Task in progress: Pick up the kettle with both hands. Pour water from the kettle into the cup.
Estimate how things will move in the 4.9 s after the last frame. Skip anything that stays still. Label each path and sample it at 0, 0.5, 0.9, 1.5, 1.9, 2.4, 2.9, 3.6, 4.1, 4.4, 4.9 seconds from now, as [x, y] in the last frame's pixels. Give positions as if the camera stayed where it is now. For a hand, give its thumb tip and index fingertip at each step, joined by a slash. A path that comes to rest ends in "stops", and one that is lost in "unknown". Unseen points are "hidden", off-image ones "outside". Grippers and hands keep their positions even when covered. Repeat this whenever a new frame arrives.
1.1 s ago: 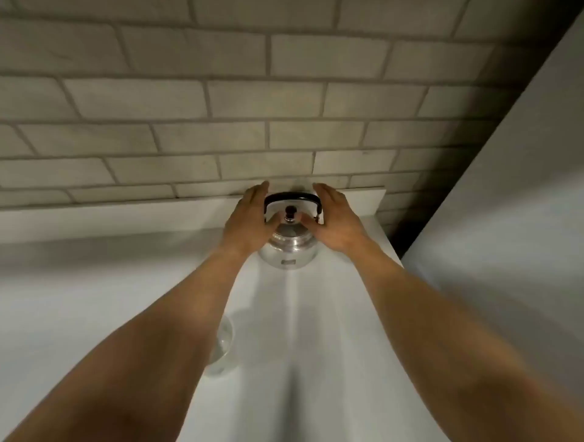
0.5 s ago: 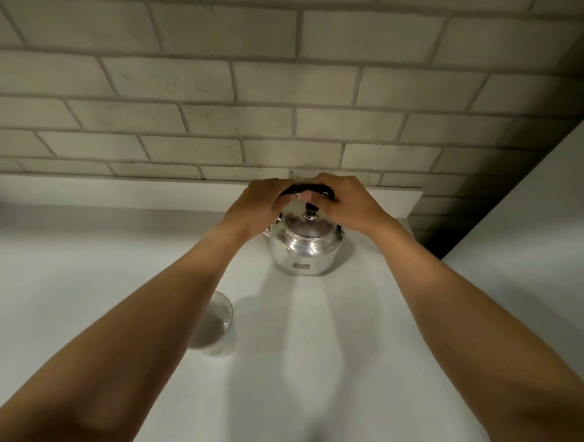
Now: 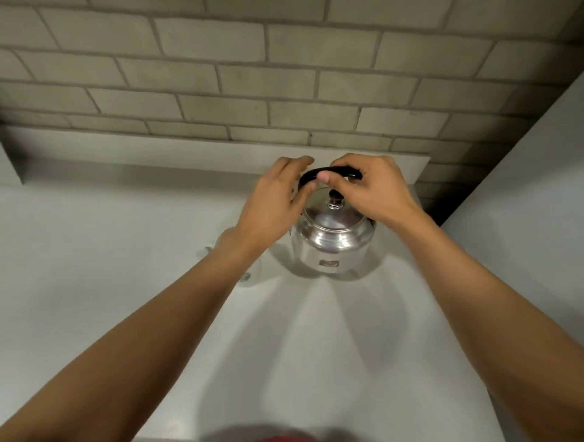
silver kettle with black handle: [332, 231] [338, 253] [335, 253] [324, 247] [325, 242] [329, 235] [335, 228] [339, 226] [333, 224] stops
left hand: [313, 182]/[311, 165] [341, 270]/[330, 229] [333, 258]/[321, 225] [315, 251]/[299, 218] [310, 247]/[294, 215] [312, 237]/[298, 208] [312, 231]/[296, 201] [310, 227]/[298, 201] [303, 226]/[294, 202] stops
right hand: [321, 170]/[325, 170] [324, 194]/[327, 192] [302, 192]/[310, 190] [258, 190]/[279, 186] [235, 196]/[261, 185] [233, 195]/[260, 187] [234, 192]/[258, 179] [230, 190]/[256, 176] [223, 193]/[250, 175] [223, 194]/[250, 175] [222, 192]/[254, 171]

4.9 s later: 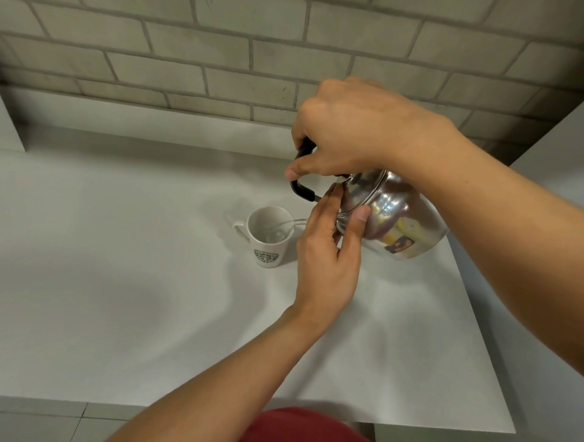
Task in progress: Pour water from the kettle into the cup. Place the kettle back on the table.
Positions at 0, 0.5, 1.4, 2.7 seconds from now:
silver kettle with black handle: [383, 206] [381, 207] [365, 234] [339, 169]
left hand: [358, 206]/[342, 184] [354, 206]/[340, 186] [358, 236]/[345, 209] [318, 128]/[320, 117]
right hand: [281, 170]/[308, 151] [279, 174]/[304, 151] [336, 168]/[348, 165] [373, 142]/[366, 139]

